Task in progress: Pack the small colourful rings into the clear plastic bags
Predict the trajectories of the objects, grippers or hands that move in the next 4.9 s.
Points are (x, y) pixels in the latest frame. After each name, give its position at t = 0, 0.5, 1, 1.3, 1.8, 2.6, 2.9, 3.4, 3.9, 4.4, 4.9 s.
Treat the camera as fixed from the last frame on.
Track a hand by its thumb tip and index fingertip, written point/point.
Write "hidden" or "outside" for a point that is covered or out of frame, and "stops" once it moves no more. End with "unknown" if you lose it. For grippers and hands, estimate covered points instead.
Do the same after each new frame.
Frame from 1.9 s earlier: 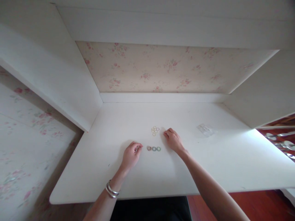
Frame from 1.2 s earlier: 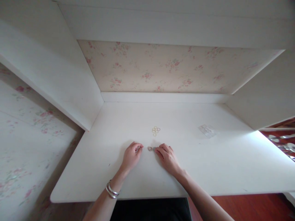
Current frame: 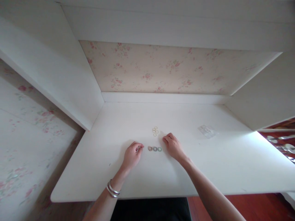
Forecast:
small dark ring: (163, 138) (154, 149) hidden hidden hidden hidden hidden hidden hidden hidden hidden
small yellow ring: (155, 134) (155, 134) (155, 134) (156, 135) (163, 143) (165, 149) (165, 149) (165, 149) hidden hidden hidden
left hand: (141, 148)/(144, 148) (141, 148)/(144, 148) (141, 148)/(144, 148) (141, 147)/(144, 147) (142, 148)/(144, 148) (151, 138)/(153, 137) (156, 133)/(156, 133) (161, 140)/(161, 141) (169, 149)/(170, 152) (147, 137)/(146, 137) (141, 137)/(141, 138)
right hand: (165, 139)/(162, 140) (158, 150)/(155, 151) (160, 139)/(157, 137) (157, 136)/(156, 139) (166, 144)/(163, 145) (174, 150)/(171, 150) (177, 151)/(173, 152) (177, 151)/(173, 151) (177, 151)/(173, 151) (174, 150)/(170, 151) (160, 135)/(158, 133)

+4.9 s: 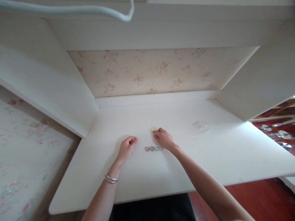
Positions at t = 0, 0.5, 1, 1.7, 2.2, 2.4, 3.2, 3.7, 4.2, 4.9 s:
small yellow ring: (153, 131) (162, 143) (161, 148) hidden hidden hidden hidden hidden hidden hidden
small yellow ring: (152, 128) (152, 128) (152, 128) (152, 128) (152, 128) (152, 128) (154, 130) (163, 146) stops
left hand: (137, 139)/(137, 140) (138, 140)/(138, 141) (139, 140)/(139, 140) (150, 133)/(151, 135) (164, 148)/(165, 150) (164, 148)/(164, 150) (141, 141)/(142, 141) stops
right hand: (156, 135)/(153, 133) (163, 142)/(162, 144) (164, 149)/(161, 150) (170, 146)/(168, 147) (171, 145)/(168, 146) (172, 145)/(169, 146) (155, 132)/(153, 133) (166, 146)/(163, 148) (179, 134)/(177, 134) (197, 127)/(204, 122)

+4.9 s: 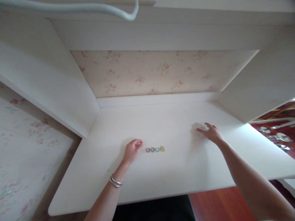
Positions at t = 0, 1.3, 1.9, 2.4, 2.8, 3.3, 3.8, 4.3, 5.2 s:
clear plastic compartment box: (203, 128) (147, 134) (150, 134) stops
clear plastic lid: (203, 126) (168, 126) (177, 133) stops
left hand: (142, 143)/(143, 143) (150, 140)/(147, 129) (150, 140)/(147, 129) (149, 142)/(147, 131) (149, 154)/(151, 151) (151, 151)/(152, 151) (148, 133)/(149, 133) (141, 138)/(142, 137) (144, 149)/(147, 150)
right hand: (197, 128)/(205, 123) (171, 123)/(166, 126) (182, 131)/(180, 132) (184, 134)/(183, 133) (171, 142)/(169, 141) (172, 143)/(169, 143) (173, 143)/(170, 142) (167, 147)/(164, 146) (151, 142)/(149, 142)

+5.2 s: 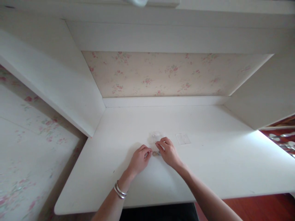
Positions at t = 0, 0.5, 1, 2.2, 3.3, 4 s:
left hand: (151, 152)/(154, 152) (153, 156)/(155, 156) (151, 151)/(152, 151) (148, 144)/(149, 144) (153, 159)/(154, 159) (154, 154)/(154, 156)
right hand: (158, 144)/(155, 144) (157, 134)/(155, 135) (173, 143)/(169, 143) (160, 159)/(157, 156) (157, 135)/(155, 135) (174, 146)/(171, 145)

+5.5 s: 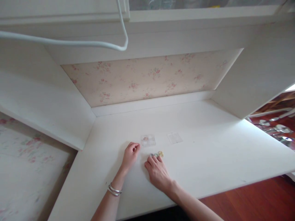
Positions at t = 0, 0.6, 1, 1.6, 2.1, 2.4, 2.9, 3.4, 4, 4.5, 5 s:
left hand: (140, 145)/(141, 146) (148, 158)/(150, 157) (150, 160)/(152, 158) (151, 158)/(152, 156) (148, 153)/(149, 154) (144, 143)/(145, 143) (143, 150)/(145, 148) (149, 160)/(150, 159) (148, 158)/(149, 158) (148, 157)/(149, 156) (147, 150)/(148, 146)
right hand: (148, 167)/(147, 169) (147, 137)/(146, 139) (155, 140)/(153, 141) (156, 156)/(153, 153) (155, 158)/(152, 153) (154, 159)/(151, 158) (156, 154)/(154, 152) (146, 143)/(145, 143) (152, 158)/(149, 153) (152, 159)/(149, 157) (153, 158)/(151, 157)

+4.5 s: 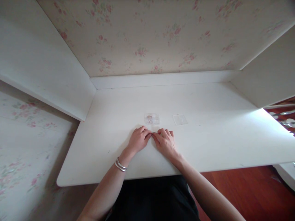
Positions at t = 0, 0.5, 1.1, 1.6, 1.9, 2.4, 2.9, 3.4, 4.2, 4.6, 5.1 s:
left hand: (151, 134)/(152, 134) (150, 127)/(152, 124) (152, 136)/(153, 134) (153, 136)/(153, 136) (153, 136)/(152, 137) (150, 122)/(150, 123) (154, 133)/(155, 133) (156, 139)/(156, 140) (154, 135)/(155, 137) (154, 135)/(155, 132) (154, 135)/(154, 134)
right hand: (155, 136)/(152, 134) (156, 136)/(154, 135) (153, 123)/(151, 122) (163, 126)/(162, 126) (160, 136)/(158, 135) (158, 139)/(156, 139) (158, 131)/(156, 130) (157, 122)/(156, 122) (164, 133)/(162, 132) (161, 136)/(159, 136) (160, 136)/(159, 135)

